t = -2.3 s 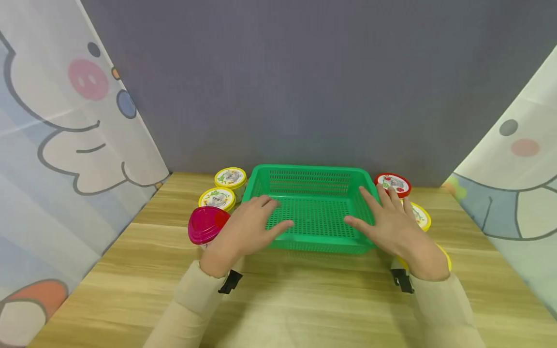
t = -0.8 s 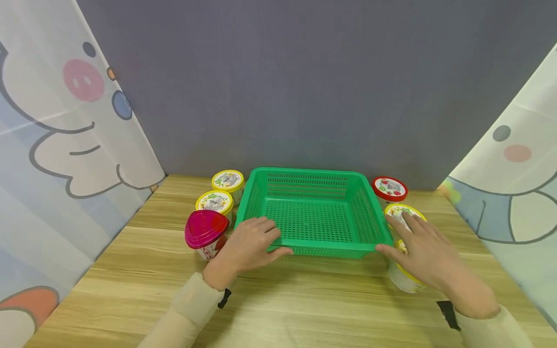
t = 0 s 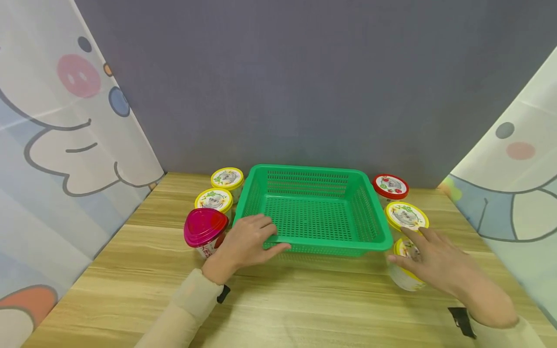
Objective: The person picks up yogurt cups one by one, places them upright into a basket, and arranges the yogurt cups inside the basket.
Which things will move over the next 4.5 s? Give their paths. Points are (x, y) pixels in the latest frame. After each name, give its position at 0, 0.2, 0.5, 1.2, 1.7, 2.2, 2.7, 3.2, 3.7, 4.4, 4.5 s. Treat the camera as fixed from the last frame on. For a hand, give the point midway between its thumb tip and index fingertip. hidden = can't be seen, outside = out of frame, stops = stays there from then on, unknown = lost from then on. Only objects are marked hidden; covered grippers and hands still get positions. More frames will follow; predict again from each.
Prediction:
yogurt cup with yellow lid: (412, 268) (412, 268) (412, 268) (413, 268) (412, 268) (413, 267) (411, 264) (414, 255) (420, 243) (402, 216) (399, 211)
right hand: (399, 245) (400, 245) (399, 246) (402, 254) (401, 254) (402, 254) (402, 252) (406, 242) (412, 229) (392, 201) (389, 195)

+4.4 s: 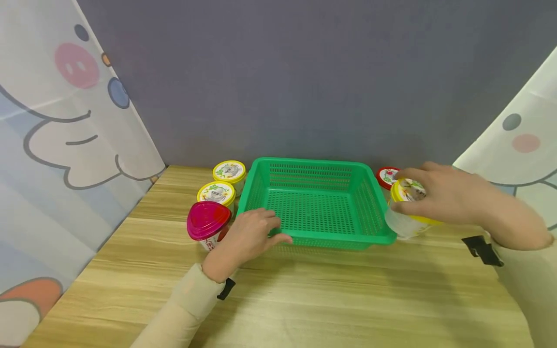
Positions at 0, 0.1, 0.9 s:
yogurt cup with yellow lid: (409, 211) (406, 205) (371, 178)
right hand: (398, 195) (395, 189) (358, 161)

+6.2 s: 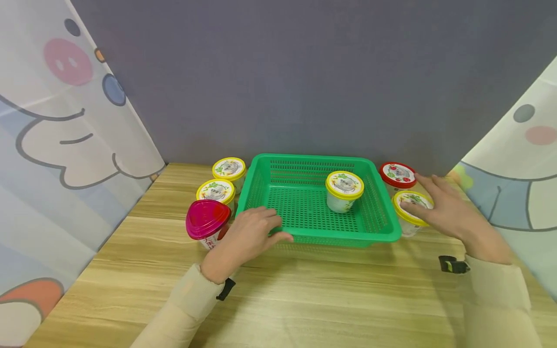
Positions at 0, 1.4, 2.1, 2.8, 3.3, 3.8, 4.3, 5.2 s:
yogurt cup with yellow lid: (413, 214) (412, 219) (413, 222) (416, 219) (422, 209) (419, 198) (403, 193) (368, 200)
right hand: (414, 188) (405, 208) (404, 209) (409, 205) (417, 193) (414, 182) (395, 180) (359, 190)

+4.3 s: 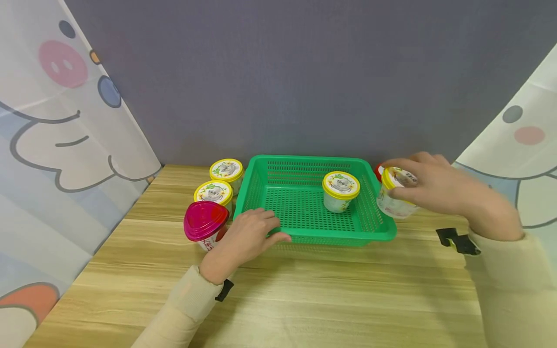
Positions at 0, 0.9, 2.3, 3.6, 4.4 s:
yogurt cup with yellow lid: (399, 192) (365, 200) (353, 216) stops
right hand: (391, 180) (356, 190) (339, 215) stops

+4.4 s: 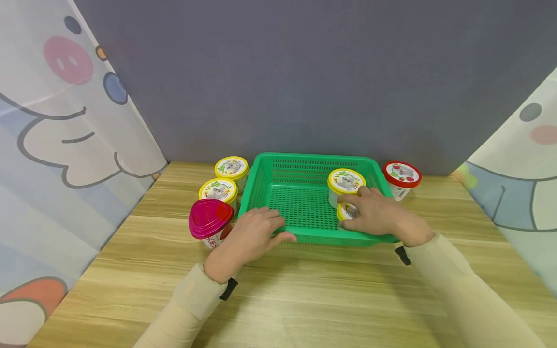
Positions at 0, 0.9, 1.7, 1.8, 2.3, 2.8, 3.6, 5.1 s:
right hand: (342, 216) (340, 217) (346, 203) (346, 201) (353, 189) (365, 173) (380, 163) (394, 167)

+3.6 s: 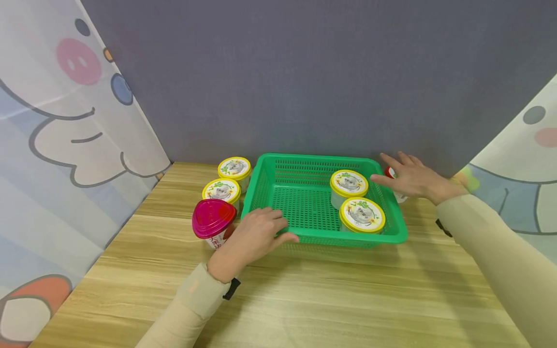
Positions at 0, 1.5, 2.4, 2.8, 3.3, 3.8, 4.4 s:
yogurt cup with red lid: (401, 184) (401, 184) (404, 188) (406, 191) (407, 191) (408, 180) (406, 169)
right hand: (383, 164) (397, 168) (396, 180) (396, 182) (396, 180) (399, 170) (399, 154)

